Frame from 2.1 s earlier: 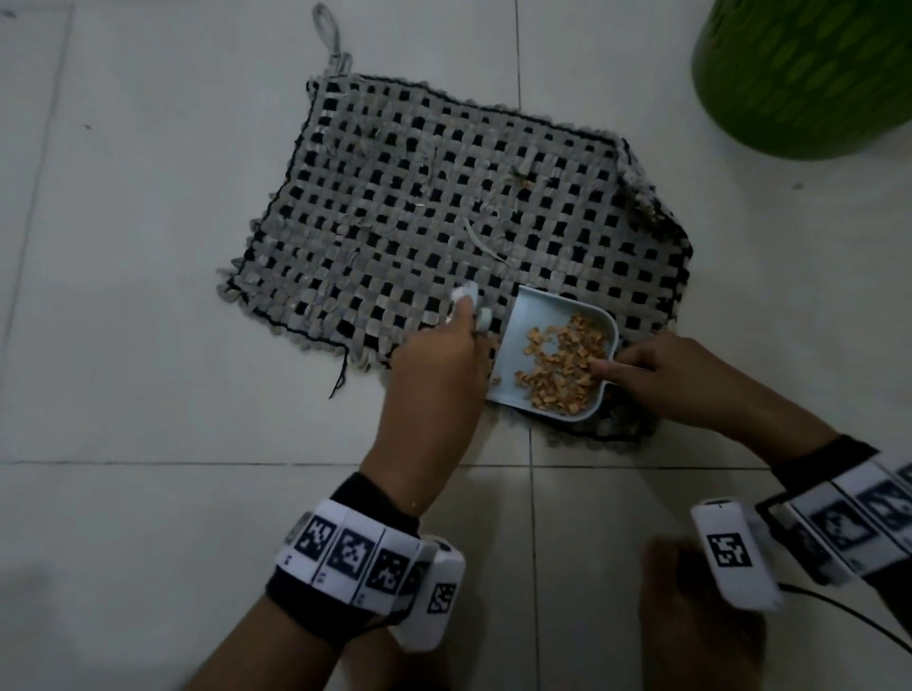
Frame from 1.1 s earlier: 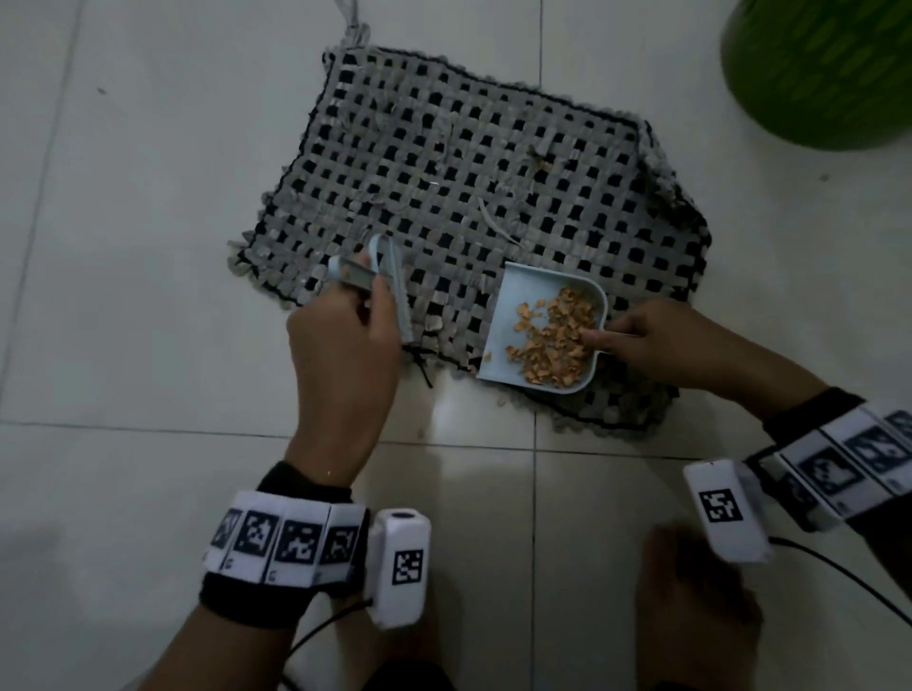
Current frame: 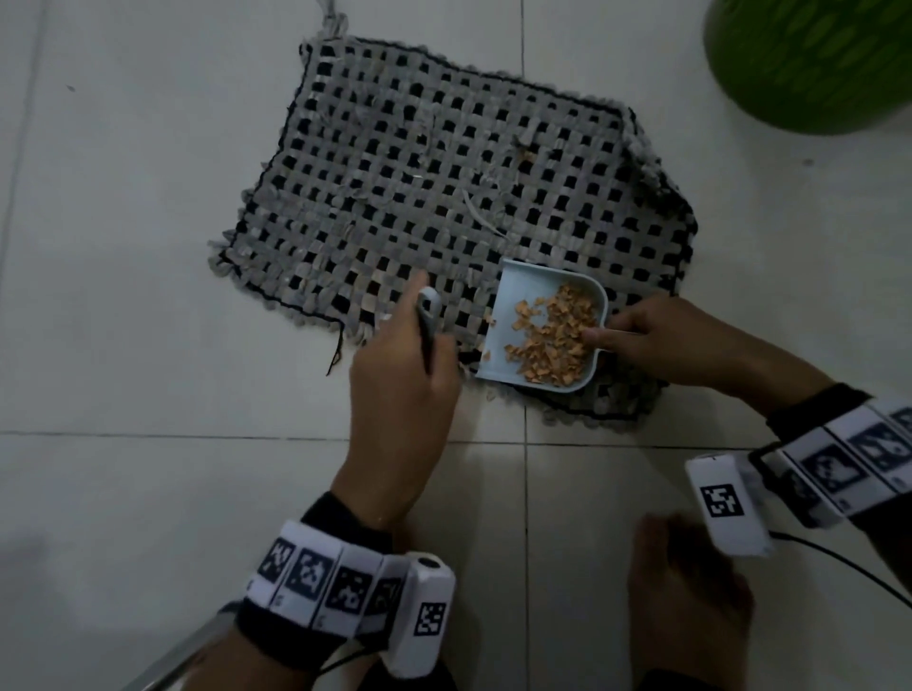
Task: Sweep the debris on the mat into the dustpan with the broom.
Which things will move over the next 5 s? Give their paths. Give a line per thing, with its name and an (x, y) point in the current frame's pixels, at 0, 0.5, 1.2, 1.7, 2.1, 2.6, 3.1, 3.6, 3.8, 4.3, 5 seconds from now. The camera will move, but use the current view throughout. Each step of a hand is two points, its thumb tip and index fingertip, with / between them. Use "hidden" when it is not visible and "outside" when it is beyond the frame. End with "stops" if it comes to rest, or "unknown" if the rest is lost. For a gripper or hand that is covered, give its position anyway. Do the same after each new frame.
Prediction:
small light blue dustpan: (543, 326) (546, 333) (547, 334) (555, 340) (575, 359) (575, 355) (572, 353) (574, 353) (574, 353) (617, 371) (691, 369)
small light blue hand broom: (428, 316) (419, 307) (462, 312) (443, 271) (498, 289) (443, 259) (438, 255) (375, 219) (457, 259) (500, 257) (642, 317)
pile of orange-brown debris: (554, 336) (557, 343) (559, 344) (566, 351) (586, 371) (584, 367) (582, 365) (585, 365) (585, 366) (628, 383) (699, 381)
left hand: (440, 324)/(431, 272) (425, 285)/(437, 275) (470, 301)/(478, 302) (434, 287)/(458, 259) (513, 287)/(522, 283) (458, 253)/(469, 257) (451, 259)/(463, 258) (393, 211)/(410, 228) (468, 260)/(471, 268) (502, 253)/(519, 247) (656, 326)/(655, 313)
right hand: (582, 331)/(625, 372) (585, 336)/(631, 374) (586, 339)/(635, 373) (594, 345)/(643, 385) (613, 371)/(651, 420) (612, 369)/(657, 412) (611, 365)/(630, 406) (613, 363)/(634, 405) (614, 363)/(642, 405) (665, 386)/(709, 439) (735, 382)/(764, 437)

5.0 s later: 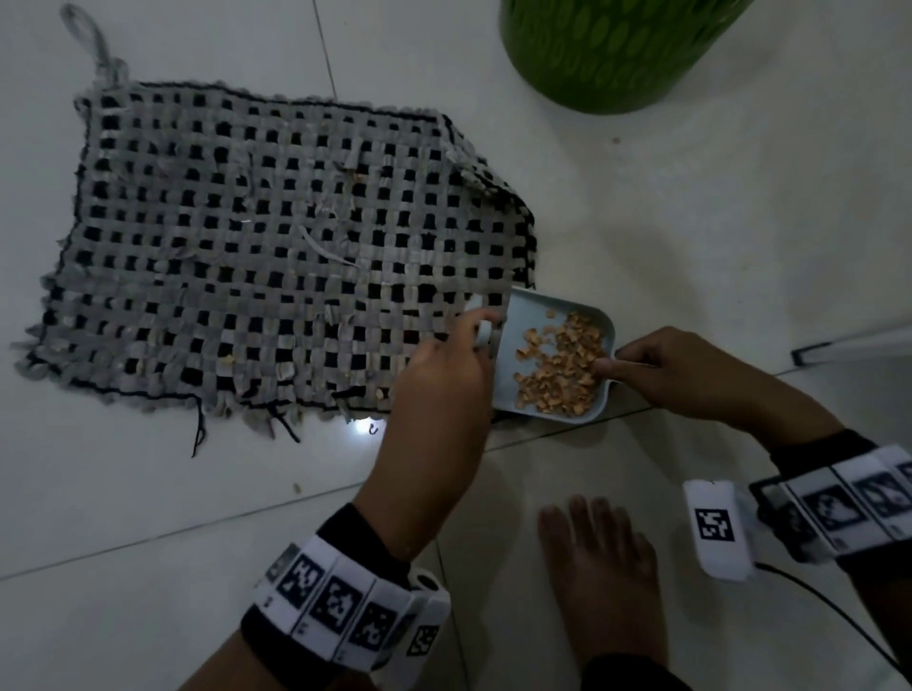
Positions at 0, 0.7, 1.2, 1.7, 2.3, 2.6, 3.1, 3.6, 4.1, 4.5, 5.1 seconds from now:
small light blue hand broom: (479, 325) (416, 302) (346, 333) (382, 274) (338, 335) (300, 341) (334, 287) (372, 339) (348, 327) (226, 308) (341, 320)
left hand: (487, 334)/(496, 315) (433, 307)/(453, 297) (362, 340)/(383, 332) (384, 274)/(403, 270) (296, 357)/(332, 347) (256, 375)/(299, 353) (295, 293)/(340, 282) (342, 351)/(378, 327) (352, 337)/(366, 332) (220, 310)/(245, 309) (349, 329)/(365, 325)
right hand: (591, 360)/(624, 405) (595, 348)/(636, 389) (599, 343)/(633, 381) (599, 344)/(632, 376) (595, 344)/(631, 382) (596, 344)/(623, 379) (598, 343)/(620, 376) (599, 345)/(623, 384) (601, 345)/(625, 381) (601, 344)/(616, 375) (598, 347)/(633, 385)

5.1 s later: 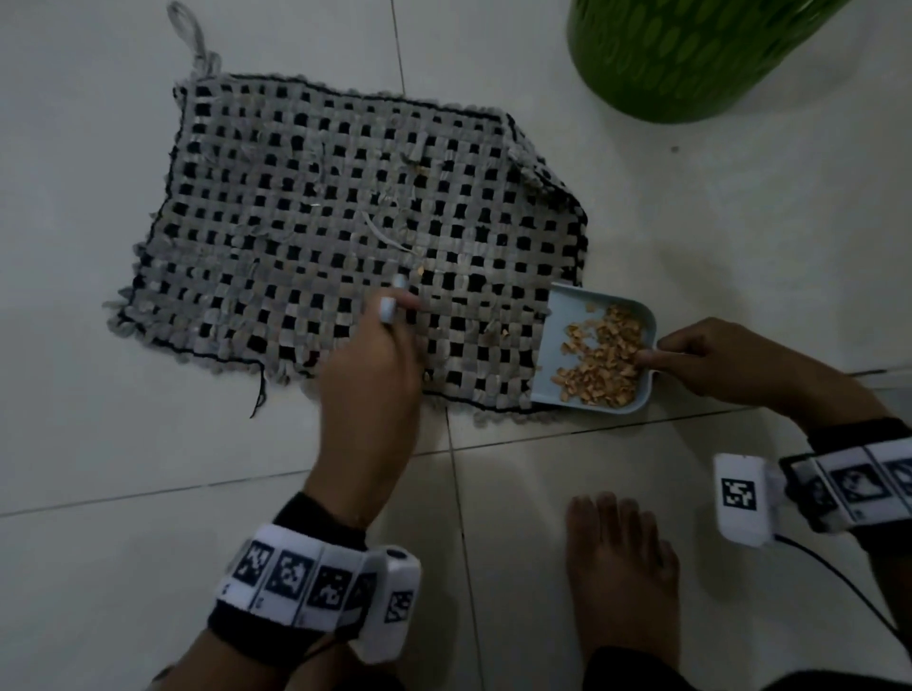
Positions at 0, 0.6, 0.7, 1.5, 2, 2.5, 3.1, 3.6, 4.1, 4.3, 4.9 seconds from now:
small light blue hand broom: (393, 301) (474, 316) (424, 293) (456, 296) (492, 299) (507, 300) (513, 278) (519, 274) (521, 317) (512, 315) (472, 317)
left hand: (400, 310)/(413, 308) (474, 322)/(497, 314) (432, 305)/(453, 287) (461, 310)/(469, 295) (505, 313)/(515, 296) (515, 297)/(532, 287) (509, 268)/(528, 253) (516, 261)/(530, 248) (530, 317)/(543, 319) (516, 320)/(534, 328) (474, 297)/(487, 305)

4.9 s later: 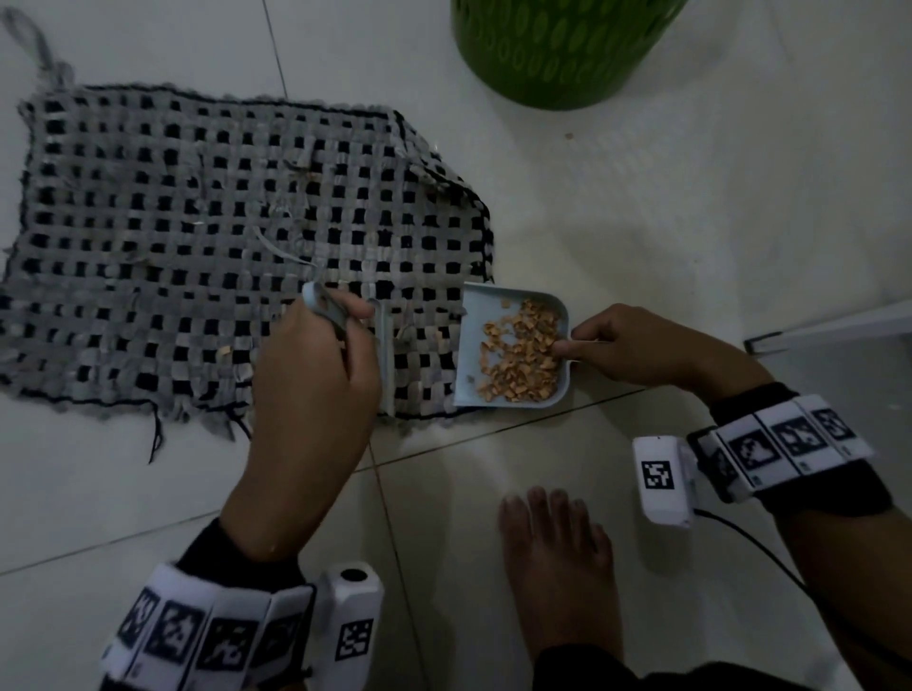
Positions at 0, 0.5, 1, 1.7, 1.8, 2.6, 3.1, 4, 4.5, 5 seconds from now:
small light blue dustpan: (513, 346) (514, 347) (516, 347) (514, 344) (514, 346) (428, 351) (402, 380) (405, 369) (400, 395) (408, 404)
small light blue hand broom: (356, 331) (418, 316) (459, 332) (462, 324) (430, 314) (216, 304) (297, 358) (242, 356) (287, 427) (300, 415)
pile of orange-brown debris: (520, 353) (521, 354) (527, 354) (523, 351) (522, 353) (438, 361) (412, 389) (412, 380) (407, 407) (415, 415)
left hand: (354, 310)/(373, 316) (426, 318)/(444, 322) (463, 331)/(480, 336) (464, 328)/(478, 329) (431, 303)/(447, 305) (168, 287)/(203, 267) (309, 365)/(324, 353) (239, 350)/(257, 335) (299, 446)/(297, 440) (297, 427)/(298, 418)
right hand: (548, 344)/(585, 381) (548, 345)/(586, 382) (550, 343)/(583, 381) (551, 340)/(585, 380) (552, 342)/(583, 382) (476, 351)/(512, 388) (435, 376)/(469, 409) (443, 362)/(490, 389) (440, 401)/(471, 430) (445, 407)/(485, 435)

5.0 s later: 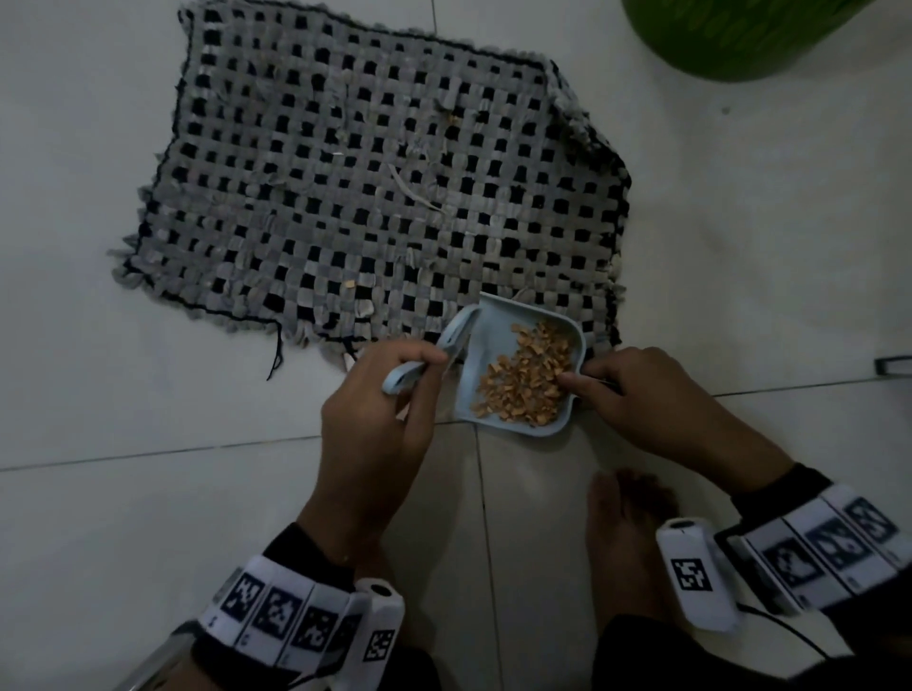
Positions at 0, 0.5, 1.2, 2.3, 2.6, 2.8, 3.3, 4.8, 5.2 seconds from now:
small light blue dustpan: (519, 365) (514, 404) (481, 484) (487, 474) stops
small light blue hand broom: (437, 356) (397, 365) (327, 413) (325, 366) (343, 374) (414, 388) (434, 382) (395, 416) (398, 424)
pile of orange-brown debris: (524, 378) (518, 415) (486, 495) (490, 484) stops
left hand: (433, 368)/(435, 358) (389, 365)/(382, 343) (336, 426)/(337, 418) (326, 385)/(331, 367) (344, 391)/(349, 377) (383, 406)/(407, 388) (374, 404)/(421, 385) (343, 433)/(385, 416) (366, 446)/(387, 420)
right hand: (560, 374)/(592, 408) (555, 411)/(605, 452) (527, 495)/(540, 519) (532, 488)/(538, 509) (536, 488)/(545, 514) (536, 488)/(548, 511) (536, 488)/(559, 518) stops

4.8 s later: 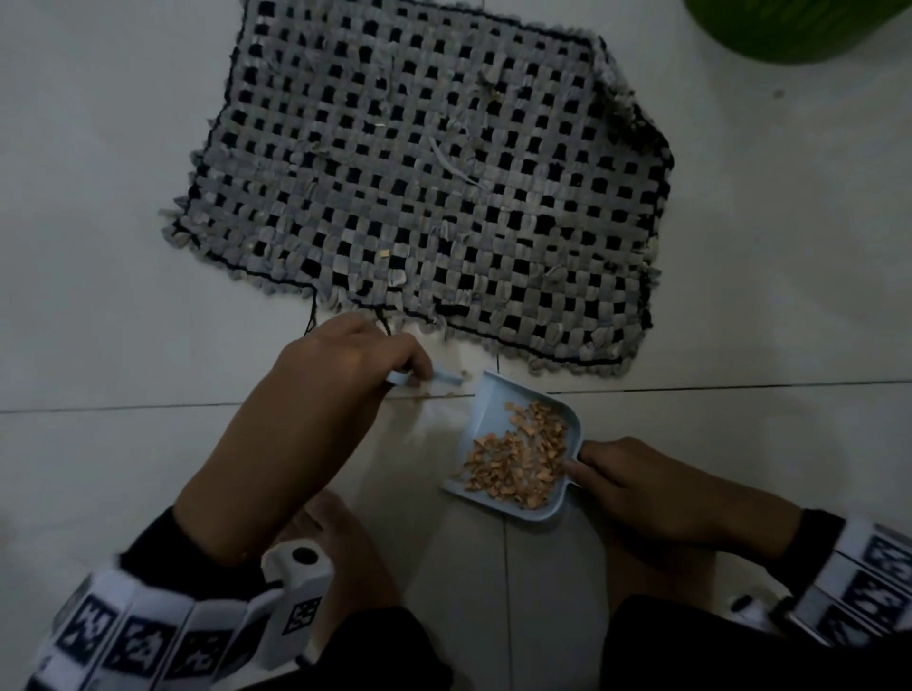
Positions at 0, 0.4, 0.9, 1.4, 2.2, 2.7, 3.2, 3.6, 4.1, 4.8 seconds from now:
small light blue dustpan: (513, 446) (514, 446) (511, 446) (517, 430) (559, 451) (557, 453) (545, 447) (555, 448) (554, 447) (572, 457)
small light blue hand broom: (425, 379) (427, 387) (426, 399) (428, 410) (477, 389) (490, 379) (406, 503) (449, 440) (464, 397) (478, 410)
pile of orange-brown debris: (517, 456) (517, 456) (514, 456) (521, 440) (562, 459) (560, 461) (549, 456) (559, 458) (558, 457) (575, 466)
left hand: (373, 392)/(415, 377) (395, 406)/(417, 382) (427, 396)/(432, 388) (429, 413)/(416, 425) (477, 403)/(471, 408) (481, 389)/(484, 371) (422, 508)/(429, 480) (455, 428)/(462, 412) (473, 389)/(477, 373) (460, 397)/(463, 403)
right hand: (555, 462)/(572, 490) (558, 461)/(579, 491) (552, 460)/(567, 489) (559, 432)/(605, 461) (602, 457)/(634, 492) (599, 458)/(634, 492) (590, 456)/(623, 487) (600, 459)/(637, 490) (598, 459)/(623, 488) (618, 468)/(647, 499)

